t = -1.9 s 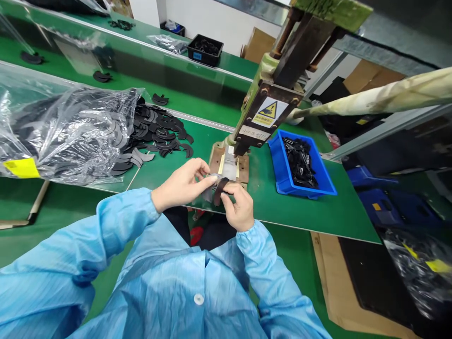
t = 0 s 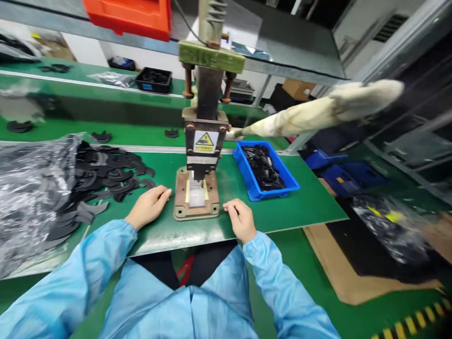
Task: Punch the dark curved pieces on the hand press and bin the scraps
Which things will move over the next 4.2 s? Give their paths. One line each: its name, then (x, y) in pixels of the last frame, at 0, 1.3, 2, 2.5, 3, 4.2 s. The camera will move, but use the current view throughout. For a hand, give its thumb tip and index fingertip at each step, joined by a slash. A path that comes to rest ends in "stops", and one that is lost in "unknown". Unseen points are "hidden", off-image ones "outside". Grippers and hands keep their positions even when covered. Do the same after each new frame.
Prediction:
tape-wrapped press lever: (314, 111) (314, 111) (314, 111) (284, 145) (256, 176) (249, 174)
thin black clip: hidden (239, 197) (197, 239) (195, 184) (197, 184) hidden
left hand: (172, 190)/(170, 198) (166, 197)/(167, 196) (192, 244)/(194, 240) (186, 185)/(191, 183) (190, 186)/(196, 186) (163, 188)/(165, 185)
right hand: (232, 205)/(228, 207) (243, 198)/(242, 192) (204, 239)/(199, 232) unknown

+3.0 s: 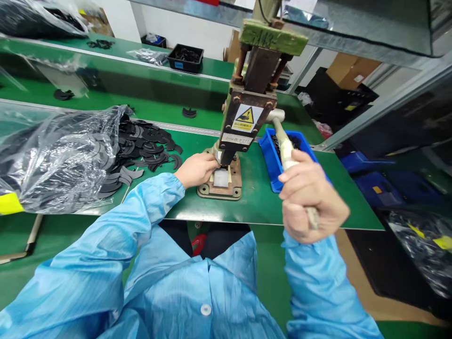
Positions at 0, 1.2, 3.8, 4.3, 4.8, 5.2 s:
tape-wrapped press lever: (291, 162) (282, 160) stops
dark curved piece: hidden (191, 162) (222, 167) stops
dark curved piece: hidden hidden hidden (174, 146) (172, 139) (185, 152)
left hand: (214, 168)/(220, 169) (188, 167)/(190, 164) (217, 166)/(216, 164) (164, 150)/(177, 141) (174, 144)/(175, 140) (195, 157)/(183, 157)
right hand: (291, 202)/(288, 204) (274, 204)/(275, 207) stops

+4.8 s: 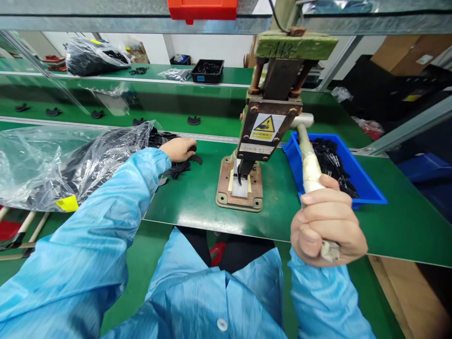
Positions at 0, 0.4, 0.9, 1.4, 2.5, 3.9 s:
tape-wrapped press lever: (311, 171) (309, 171) (310, 170) (311, 170) hidden (355, 98)
dark curved piece: (239, 177) (239, 177) (239, 177) (239, 177) (235, 176) (227, 223)
dark curved piece: (192, 150) (203, 162) (223, 177) (229, 174) (230, 178) (229, 215)
left hand: (194, 154)/(195, 150) (213, 167)/(202, 167) (232, 171)/(225, 170) (236, 173)/(226, 172) (234, 173)/(225, 175) (240, 213)/(229, 212)

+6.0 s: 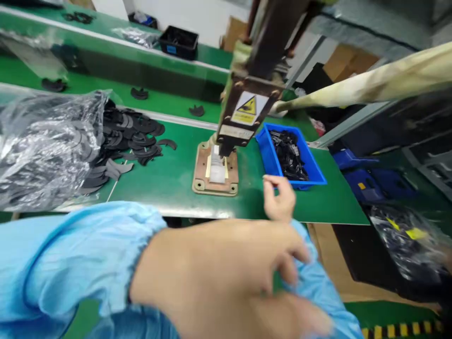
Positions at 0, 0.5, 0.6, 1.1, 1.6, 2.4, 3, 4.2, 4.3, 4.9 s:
tape-wrapped press lever: (367, 83) (367, 83) (367, 83) (367, 83) (367, 83) (367, 83) (367, 83) hidden hidden (299, 150)
thin black clip: hidden hidden hidden hidden (297, 162) (257, 196) (218, 215) (218, 159) stops

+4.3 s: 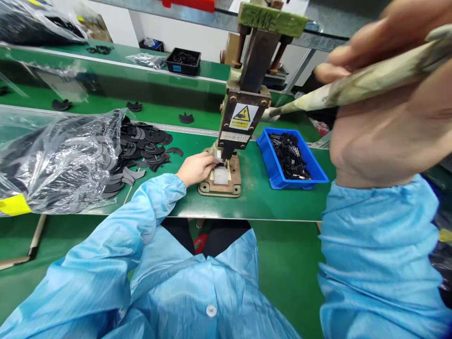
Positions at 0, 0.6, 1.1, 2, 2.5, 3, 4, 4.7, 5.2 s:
tape-wrapped press lever: (360, 85) (284, 151) (281, 155) stops
dark curved piece: hidden hidden (178, 151) (205, 157) (216, 164) (219, 167) stops
dark curved piece: hidden hidden hidden hidden hidden hidden hidden (163, 151) (209, 164)
left hand: (213, 164)/(219, 163) (217, 165)/(221, 166) (173, 154)/(179, 147) (203, 159)/(200, 160) (218, 161)/(211, 160) (223, 160)/(212, 162) (205, 176)/(205, 174) (163, 154)/(163, 153) (213, 160)/(208, 162)

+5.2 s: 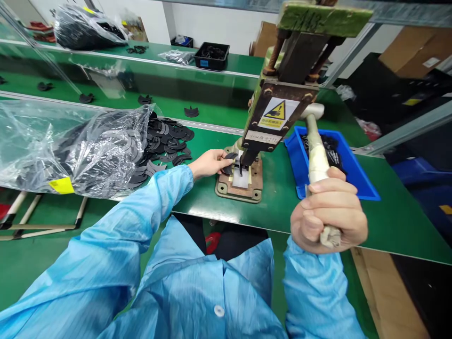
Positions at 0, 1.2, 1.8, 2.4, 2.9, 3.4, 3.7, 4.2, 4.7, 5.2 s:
tape-wrapped press lever: (319, 164) (417, 104) (409, 85) stops
dark curved piece: (241, 169) (240, 166) (234, 202) (230, 209) (225, 210) hidden hidden hidden hidden hidden
dark curved piece: (229, 165) (231, 167) (226, 197) (221, 204) (217, 207) (221, 210) (216, 216) (236, 177) (230, 166) (233, 162)
left hand: (234, 161)/(228, 163) (238, 164)/(229, 166) (236, 196)/(221, 198) (235, 202)/(223, 202) (235, 200)/(219, 204) (222, 203)/(211, 203) (223, 205)/(210, 204) (236, 171)/(224, 177) (235, 161)/(225, 165) (238, 157)/(227, 161)
right hand: (308, 215)/(308, 217) (429, 153)/outside (224, 204)/(231, 195) (227, 206)/(231, 205) (226, 208)/(227, 207) (225, 214)/(223, 209) (223, 219)/(219, 214) (249, 190)/(250, 183) (255, 196)/(254, 191) (257, 198)/(256, 193)

